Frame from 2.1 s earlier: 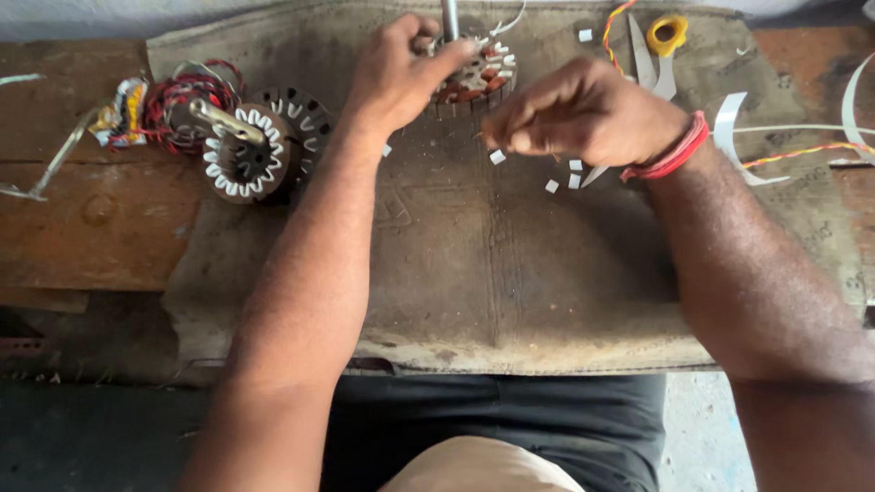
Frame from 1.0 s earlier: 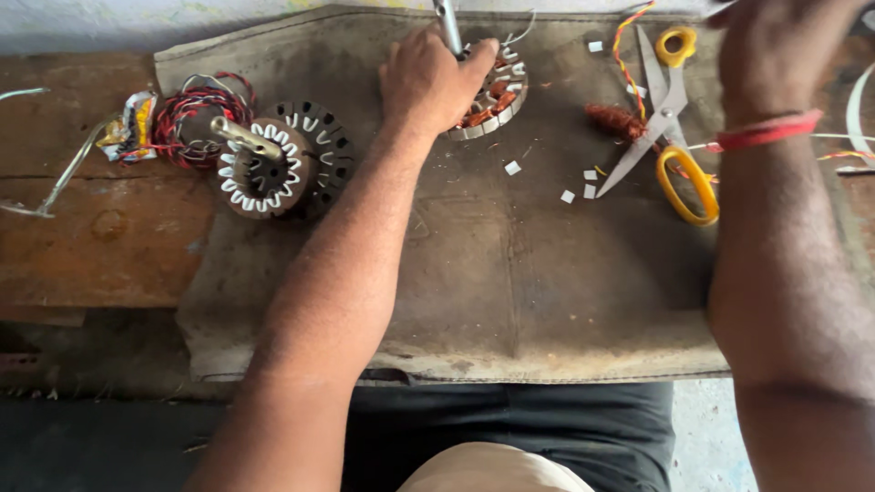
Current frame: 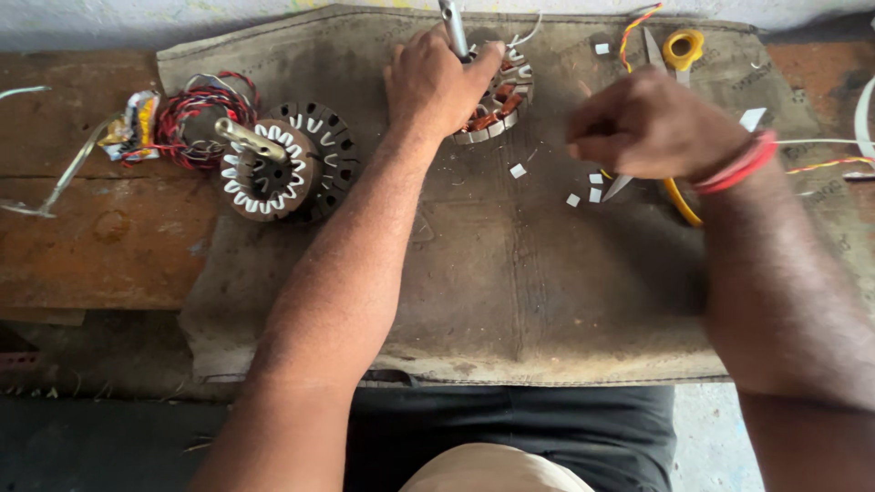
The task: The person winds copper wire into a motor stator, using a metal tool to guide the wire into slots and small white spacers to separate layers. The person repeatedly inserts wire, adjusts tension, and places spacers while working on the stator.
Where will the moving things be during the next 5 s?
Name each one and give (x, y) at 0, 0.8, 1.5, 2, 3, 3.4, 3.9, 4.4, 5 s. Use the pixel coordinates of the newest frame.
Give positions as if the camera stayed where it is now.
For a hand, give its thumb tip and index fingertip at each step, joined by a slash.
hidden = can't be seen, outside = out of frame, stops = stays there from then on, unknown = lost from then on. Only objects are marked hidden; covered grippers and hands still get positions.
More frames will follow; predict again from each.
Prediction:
copper-wound motor stator with steel shaft: (477, 94) (479, 93) (469, 89) (456, 80) stops
left hand: (496, 48)/(462, 50) (505, 42)/(467, 40) (474, 5)/(456, 43) (451, 4)/(433, 36) (455, 5)/(426, 32) (454, 6)/(427, 34) stops
right hand: (579, 152)/(574, 145) (764, 10)/outside (531, 99)/(541, 96) (607, 54)/(607, 57) (737, 8)/outside (527, 108)/(533, 67) (554, 70)/(567, 78) (599, 26)/(588, 63) outside/(716, 33)

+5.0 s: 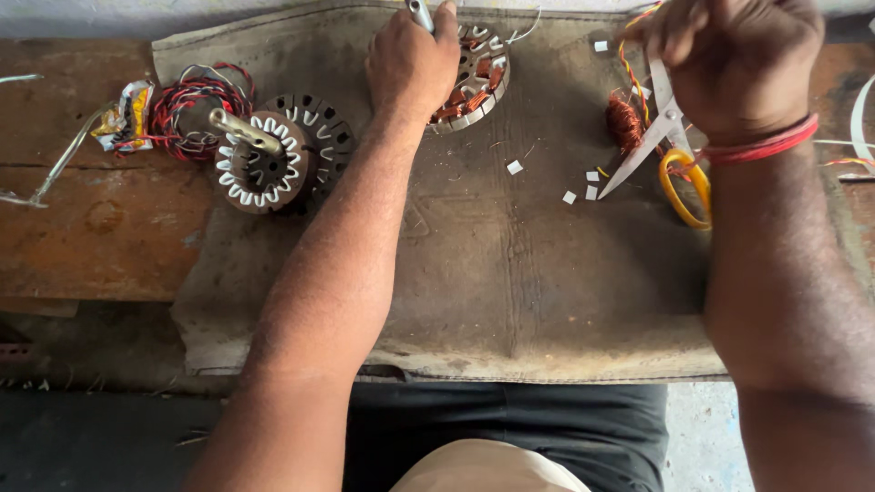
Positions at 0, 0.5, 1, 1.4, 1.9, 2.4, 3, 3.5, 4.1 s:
right hand: outside/(709, 30) outside (735, 10)/outside (534, 72)/(531, 40) (545, 105)/(549, 121) (564, 58)/(562, 83) (615, 83)/(604, 98) (751, 3)/outside (510, 107)/(515, 104)

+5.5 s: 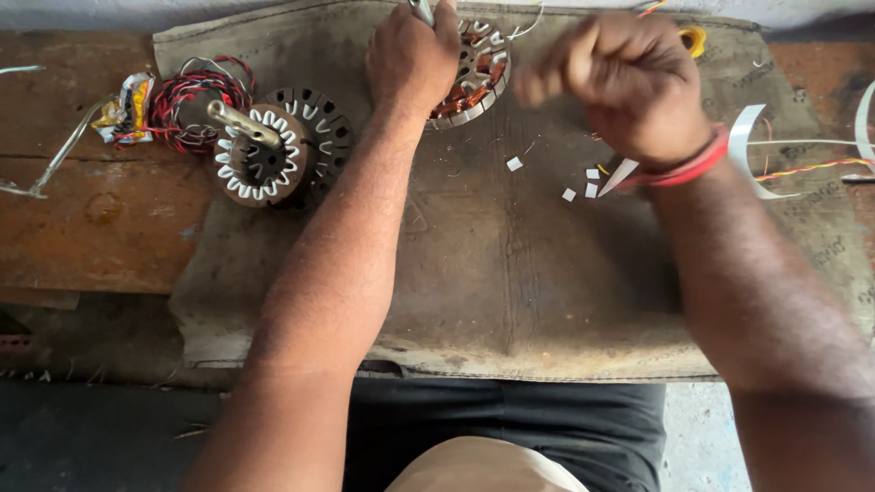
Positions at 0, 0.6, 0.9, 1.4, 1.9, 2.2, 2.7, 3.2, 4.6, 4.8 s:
small bundle of copper wire: (626, 118) (626, 118) (626, 118) (621, 110) (583, 35) (550, 21) (500, 4) (438, 3) (544, 69) (537, 11)
right hand: (576, 71)/(572, 91) outside/(693, 5) outside/(730, 1) (746, 12)/(718, 16) outside (640, 25)/(620, 37) (549, 120)/(535, 105) (654, 62)/(648, 64) (606, 32)/(603, 66) (574, 76)/(575, 96)

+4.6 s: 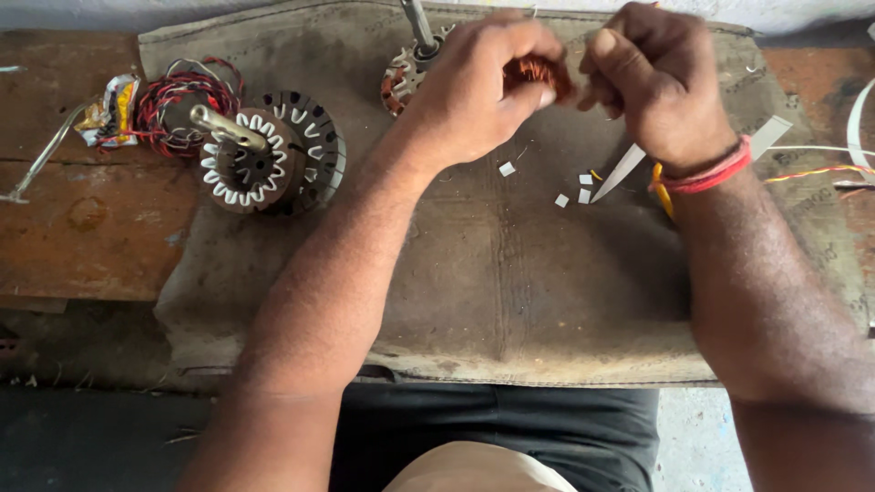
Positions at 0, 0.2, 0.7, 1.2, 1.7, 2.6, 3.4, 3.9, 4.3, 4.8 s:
small bundle of copper wire: (537, 75) (531, 17) (540, 15) (527, 40) (539, 86) (494, 6) (572, 100) (566, 131) (574, 68) (577, 98)
left hand: (547, 88)/(550, 64) (537, 22)/outside (547, 20)/(533, 0) (554, 45)/(535, 28) (568, 89)/(554, 73) (520, 7)/(509, 3) (544, 77)/(545, 73) (561, 107)/(563, 95) (527, 44)/(532, 57) (538, 71)/(546, 65)
right hand: (601, 37)/(598, 72) (568, 82)/(569, 101) (563, 85)/(570, 101) (598, 63)/(597, 92) (603, 37)/(599, 78) (569, 77)/(574, 93) (568, 68)/(574, 88) (577, 78)/(581, 93) (564, 101)/(560, 107) (566, 103)/(558, 104)

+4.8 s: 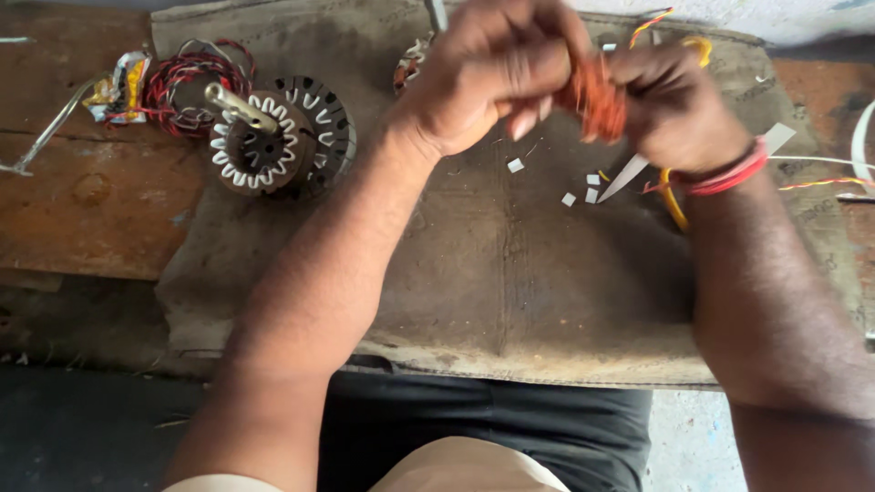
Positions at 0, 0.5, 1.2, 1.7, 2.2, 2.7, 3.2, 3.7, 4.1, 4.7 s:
small bundle of copper wire: (593, 96) (592, 32) (544, 60) (582, 107) (554, 105) (594, 89) (595, 130) hidden hidden hidden
left hand: (559, 65)/(567, 60) (540, 16)/(552, 19) (573, 70)/(559, 56) (577, 83)/(557, 84) (583, 80)/(540, 73) outside/(448, 16) (479, 10)/(430, 2) (468, 13)/(457, 4) (467, 16)/(465, 12) (471, 13)/(464, 12)
right hand: (582, 100)/(574, 102) (582, 91)/(577, 97) (596, 70)/(605, 84) (587, 84)/(585, 76) (575, 141)/(567, 64) (597, 72)/(601, 23) (577, 101)/(576, 76) (525, 105)/(539, 85) (536, 87)/(546, 87) (514, 131)/(517, 131)

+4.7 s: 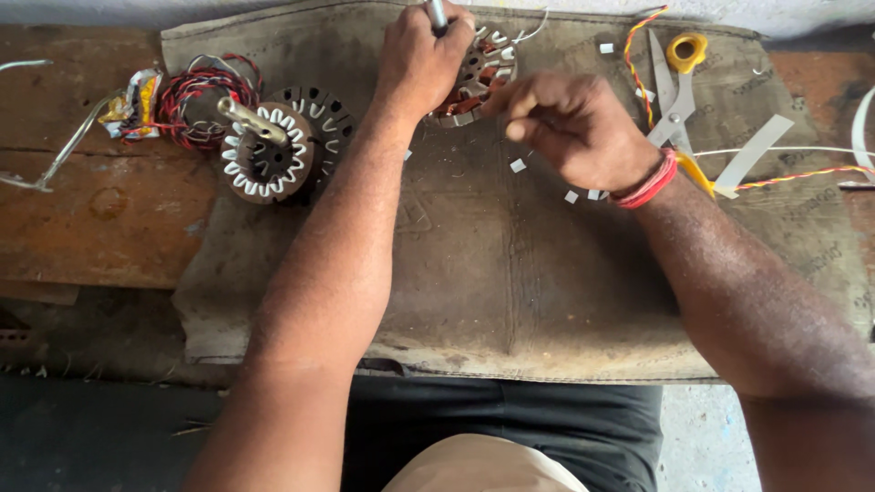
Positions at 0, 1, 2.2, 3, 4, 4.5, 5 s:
right hand: (513, 133)/(516, 133) (549, 103)/(552, 109) (508, 124)/(507, 122) (590, 74)/(573, 73) (583, 99)/(565, 118) (666, 34)/(652, 27) (737, 34)/(752, 19)

